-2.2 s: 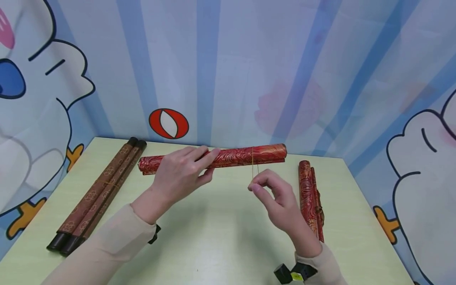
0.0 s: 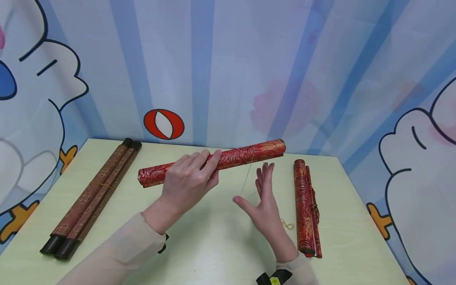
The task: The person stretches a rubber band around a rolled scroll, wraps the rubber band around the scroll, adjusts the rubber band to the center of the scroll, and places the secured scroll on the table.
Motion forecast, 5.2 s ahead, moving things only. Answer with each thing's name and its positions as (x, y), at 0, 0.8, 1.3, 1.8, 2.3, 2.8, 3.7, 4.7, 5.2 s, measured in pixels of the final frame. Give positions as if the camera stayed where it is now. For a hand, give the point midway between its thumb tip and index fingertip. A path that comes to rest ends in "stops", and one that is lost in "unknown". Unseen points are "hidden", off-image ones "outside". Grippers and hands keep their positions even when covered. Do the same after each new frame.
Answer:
yellow rubber band: (249, 172) (253, 176) (259, 172) (260, 172) (263, 171) (261, 171) (263, 167) stops
left hand: (219, 159) (217, 167) (216, 166) (215, 167) (215, 168) (214, 167) (213, 164) (215, 161) (218, 160)
right hand: (252, 176) (259, 176) (261, 168) (261, 168) (261, 169) (259, 171) (260, 170) (259, 164) (255, 164)

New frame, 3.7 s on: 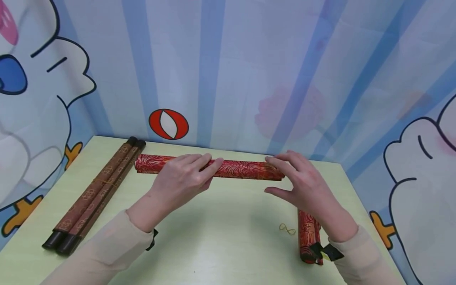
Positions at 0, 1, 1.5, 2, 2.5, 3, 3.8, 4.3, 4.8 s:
red patterned rolled scroll: (212, 168) (213, 164) (216, 164) (221, 165) (223, 164) (228, 165) stops
left hand: (217, 165) (219, 162) (222, 162) (224, 163) (225, 162) (229, 163) stops
right hand: (263, 173) (262, 167) (258, 167) (259, 168) (262, 167) (253, 167) (260, 166) (250, 169) (260, 167)

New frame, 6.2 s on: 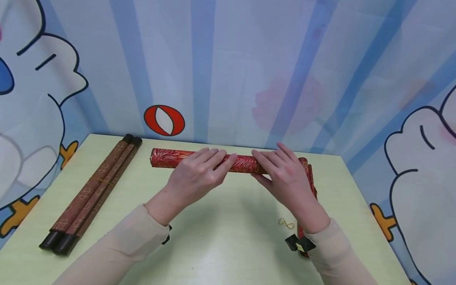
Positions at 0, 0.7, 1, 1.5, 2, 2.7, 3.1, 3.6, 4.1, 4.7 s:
yellow rubber band: (258, 165) (267, 164) (270, 165) (268, 164) (269, 164) (265, 161) (267, 162) (267, 162) (261, 163) (262, 163)
left hand: (230, 161) (218, 156) (215, 155) (213, 157) stops
right hand: (250, 163) (259, 162) (262, 163) (267, 163) (263, 162) (256, 160) (266, 162) (262, 160) (255, 162) (254, 161)

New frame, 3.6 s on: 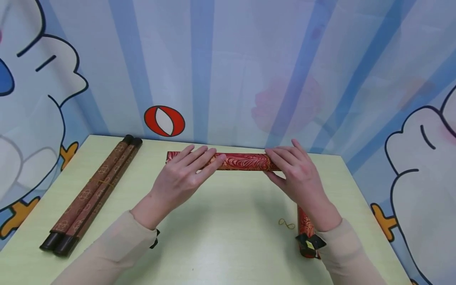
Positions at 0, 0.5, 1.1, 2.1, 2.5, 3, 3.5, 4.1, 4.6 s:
yellow rubber band: (267, 162) (262, 163) (262, 164) (256, 163) (255, 164) (254, 164) (254, 163) (253, 163) (250, 162)
right hand: (262, 161) (255, 162) (254, 162) (251, 161) (243, 162) (251, 162) (243, 162) (249, 160) (244, 161)

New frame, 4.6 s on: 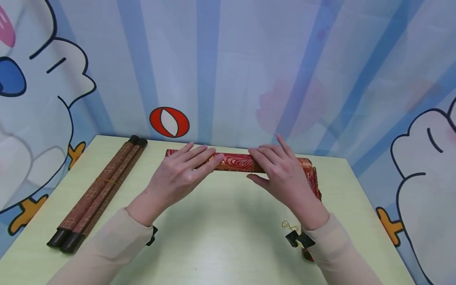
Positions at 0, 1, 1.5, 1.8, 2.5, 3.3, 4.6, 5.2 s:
yellow rubber band: (253, 163) (254, 165) (255, 167) (254, 166) (251, 166) hidden hidden (237, 168)
right hand: (247, 162) (244, 163) (251, 164) (249, 164) (251, 164) (241, 163) (236, 163) (244, 166)

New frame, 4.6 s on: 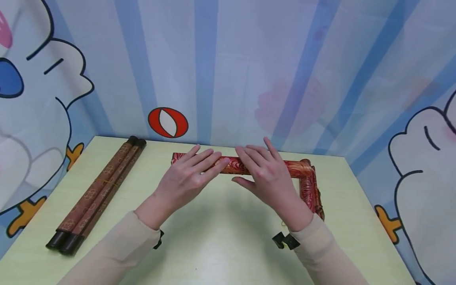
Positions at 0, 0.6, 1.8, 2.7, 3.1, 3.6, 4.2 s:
red patterned rolled scroll: (241, 165) (234, 168) (171, 171) (134, 185) (132, 189) (135, 192) (137, 189)
yellow rubber band: hidden (236, 168) (173, 170) (136, 184) (134, 188) (137, 190) hidden
left hand: (220, 165) (212, 166) (164, 176) (138, 186) (136, 191) (138, 189) (156, 177)
right hand: (235, 162) (243, 166) (237, 188) (254, 200) (257, 201) (262, 200) (274, 196)

